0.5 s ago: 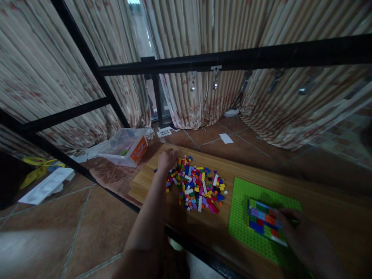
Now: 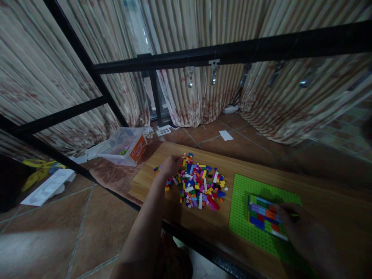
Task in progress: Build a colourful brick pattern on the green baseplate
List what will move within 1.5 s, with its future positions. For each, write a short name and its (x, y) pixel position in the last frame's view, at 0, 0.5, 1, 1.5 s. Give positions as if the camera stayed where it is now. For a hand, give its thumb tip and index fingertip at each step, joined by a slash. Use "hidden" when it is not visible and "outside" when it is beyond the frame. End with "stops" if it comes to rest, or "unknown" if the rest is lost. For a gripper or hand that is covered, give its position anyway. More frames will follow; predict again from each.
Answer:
small red and white brick piece: (183, 158) (182, 148) (183, 152) (183, 156)
left hand: (182, 159)/(182, 166) (186, 149)/(187, 148) (197, 159)/(193, 162) (213, 165)/(212, 166)

